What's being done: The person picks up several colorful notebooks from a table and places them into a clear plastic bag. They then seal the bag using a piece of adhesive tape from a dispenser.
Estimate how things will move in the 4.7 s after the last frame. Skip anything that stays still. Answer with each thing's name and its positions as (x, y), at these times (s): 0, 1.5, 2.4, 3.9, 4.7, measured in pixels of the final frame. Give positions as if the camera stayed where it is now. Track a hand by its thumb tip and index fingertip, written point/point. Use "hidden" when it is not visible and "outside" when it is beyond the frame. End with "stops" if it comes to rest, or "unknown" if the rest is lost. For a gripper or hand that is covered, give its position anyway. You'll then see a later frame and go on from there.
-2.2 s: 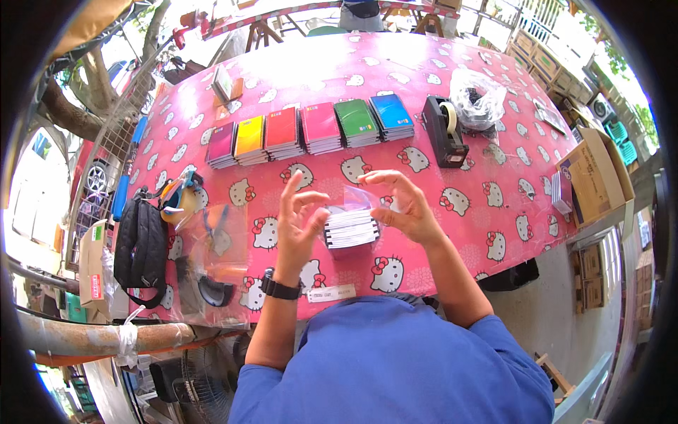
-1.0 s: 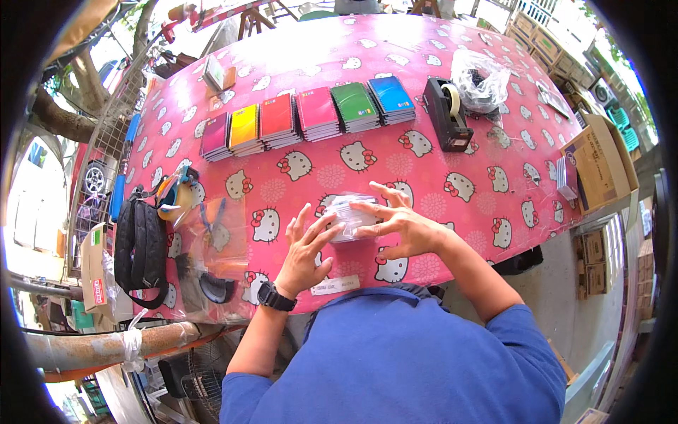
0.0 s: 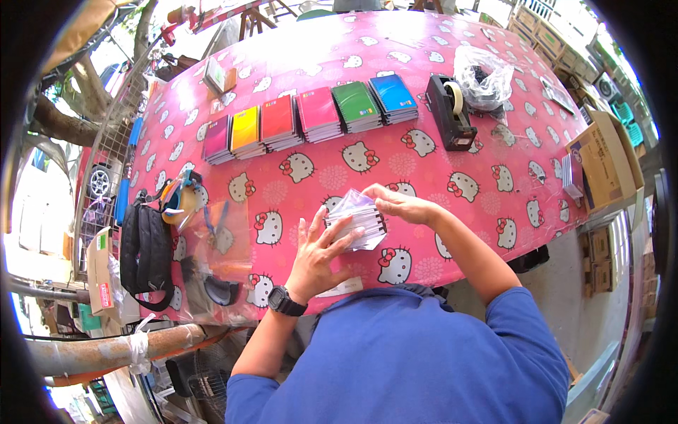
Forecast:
plastic-wrapped notebook bundle: (355, 224) (358, 225) (357, 224) (352, 231) (349, 240)
left hand: (346, 269)/(362, 233) (350, 273)/(364, 234) (351, 230)/(345, 213) (349, 229)/(343, 212) (366, 272)/(359, 240)
right hand: (375, 201)/(364, 210) (356, 223)/(368, 218) (371, 193)/(372, 183) (355, 237)/(361, 223) (421, 143)/(419, 138)

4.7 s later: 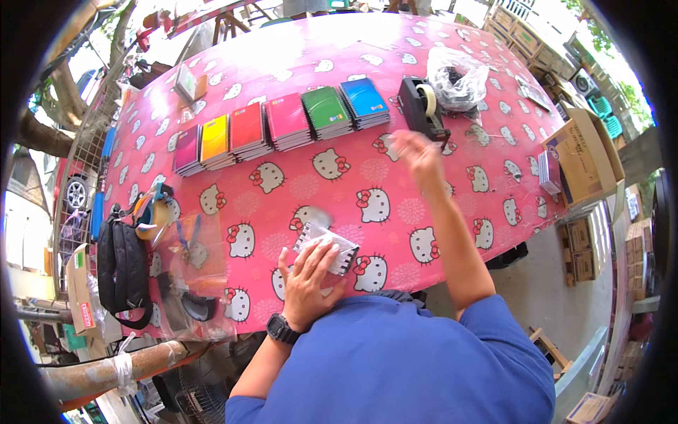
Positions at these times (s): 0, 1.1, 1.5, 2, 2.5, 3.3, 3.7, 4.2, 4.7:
plastic-wrapped notebook bundle: (327, 249) (334, 245) (336, 241) (341, 247) (445, 211) (541, 177) stops
black curved weight: (198, 306) (198, 306) (198, 306) (198, 306) (198, 306) (198, 306) (198, 306) (201, 296) (165, 318)
clear plastic wrapper: hidden hidden hidden hidden hidden hidden (203, 257) (203, 257) (213, 271)
left hand: (345, 280)/(338, 248) (349, 280)/(346, 245) (357, 277)/(359, 232) (337, 271)/(348, 226) (326, 223)/(303, 189) (234, 244)/(233, 243) (221, 260)/(215, 263) (213, 285)/(202, 286) (179, 321)/(176, 321)
right hand: (401, 147)/(399, 142) (331, 235)/(353, 221) (336, 232)/(351, 213) (349, 235)/(352, 228) (458, 209)/(464, 202) (387, 197)/(386, 194) (340, 243)/(338, 239) (254, 277)/(249, 274) (238, 319)/(232, 314)

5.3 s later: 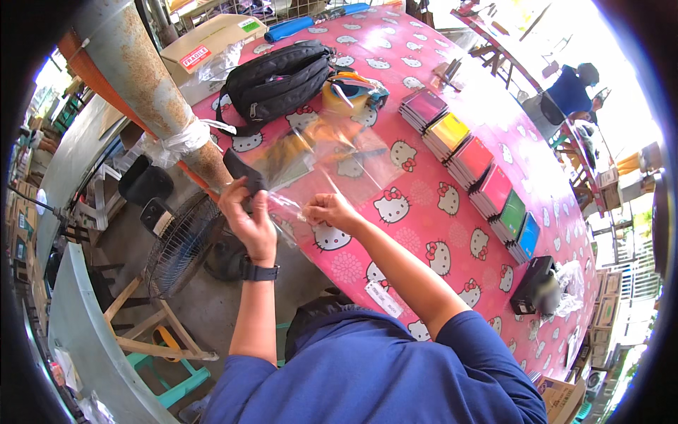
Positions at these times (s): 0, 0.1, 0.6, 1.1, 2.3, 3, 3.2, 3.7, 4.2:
black curved weight: (244, 174) (275, 177) (278, 185) (297, 186) (301, 192) stops
clear plastic wrapper: (323, 175) (332, 173) (340, 172) (350, 165) (423, 256) (423, 248) (409, 246) (422, 283) (422, 283)
purple notebook: (425, 106) (425, 106) (425, 106) (425, 106) (425, 106) (425, 106) (425, 106) (425, 112) (394, 184)
left hand: (272, 187)/(258, 182) (297, 196)/(284, 192) (287, 201)/(280, 197) (310, 206)/(303, 200) (430, 304)/(433, 302) (430, 255)/(439, 222) (437, 259)/(448, 235) (429, 211)/(416, 184) (388, 177)/(384, 166)
right hand: (313, 208)/(314, 211) (322, 194)/(322, 197) (311, 214)/(313, 208) (383, 168)/(376, 168) (396, 272)/(421, 234) (467, 248)/(483, 237) (442, 159)/(445, 146) (440, 118)/(441, 116) (442, 141)/(443, 139)

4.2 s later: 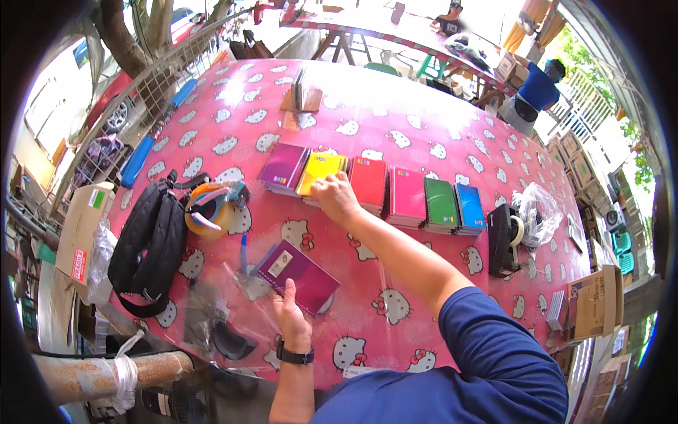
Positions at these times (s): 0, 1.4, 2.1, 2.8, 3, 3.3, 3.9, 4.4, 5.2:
purple notebook: (298, 278) (365, 331) hidden hidden hidden hidden hidden hidden (395, 327)
yellow notebook: (320, 173) (386, 280) (393, 282) (388, 277) (387, 278) (389, 280) hidden hidden (395, 322)
red notebook: (368, 181) (365, 297) (376, 299) (384, 288) (383, 290) (386, 293) hidden hidden (396, 317)
pink notebook: (407, 193) (407, 193) (417, 177) (365, 303) (364, 304) (367, 302) (342, 287) (345, 283) (399, 317)
green notebook: (441, 202) (441, 202) (441, 202) (433, 194) (429, 194) (433, 194) (367, 300) (370, 301) (395, 307)
blue notebook: (470, 207) (470, 207) (470, 207) (470, 207) (470, 207) (470, 207) (470, 207) (464, 197) (401, 307)
left hand: (287, 279)/(278, 267) (358, 293)/(353, 292) (369, 297)/(355, 290) (365, 300)/(352, 291) (365, 302)/(351, 292) (357, 296)/(349, 287) (358, 302)/(347, 287) (361, 301)/(350, 287) (388, 336)/(376, 289)
right hand: (316, 191)/(317, 187) (382, 307)/(393, 300) (419, 184)/(429, 179) (427, 206)/(445, 198) (431, 202)/(448, 197) (432, 204)/(446, 202) (417, 254)/(405, 247) (468, 205)/(471, 194) (400, 338)/(409, 285)

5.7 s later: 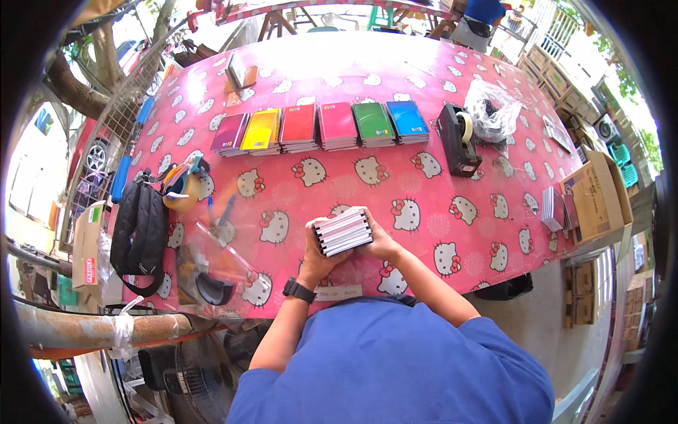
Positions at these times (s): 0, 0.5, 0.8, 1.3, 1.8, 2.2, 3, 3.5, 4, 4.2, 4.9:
clear plastic wrapper: hidden hidden (375, 212) (382, 203) (350, 217) (343, 211) (342, 214) (346, 222) (342, 216) (347, 218) (346, 221)
left hand: (350, 250)/(323, 219) (344, 216)/(312, 208) (313, 225)/(307, 220) (313, 222)/(313, 220) (366, 197)/(335, 163) (304, 168)/(271, 159) (322, 230)/(317, 220) (326, 231)/(318, 215) (306, 256)/(289, 243) (328, 250)/(327, 230) (332, 236)/(325, 209)
right hand: (349, 251)/(347, 209) (348, 221)/(363, 211) (394, 212)/(401, 210) (392, 219)/(398, 214) (364, 244)/(358, 232) (363, 267)/(354, 259) (355, 223)/(360, 202) (354, 230)/(351, 203) (350, 227)/(348, 198) (340, 224)/(344, 213) (364, 249)/(347, 214)

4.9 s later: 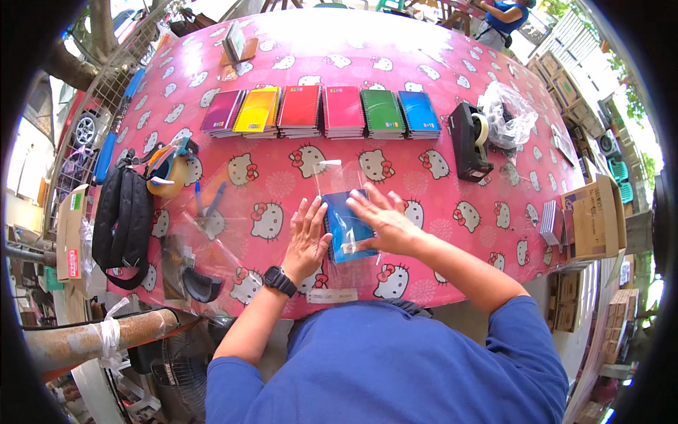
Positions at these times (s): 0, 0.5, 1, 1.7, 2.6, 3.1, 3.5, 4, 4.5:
left hand: (330, 236)/(325, 205) (347, 238)/(347, 203) unknown
right hand: (362, 250)/(347, 212) (343, 255)/(345, 188) (496, 154)/(511, 151) (411, 177)/(414, 169) (373, 252)/(376, 209) (360, 263)/(366, 196) (390, 257)/(391, 223) (381, 271)/(355, 248) (383, 273)/(352, 253)

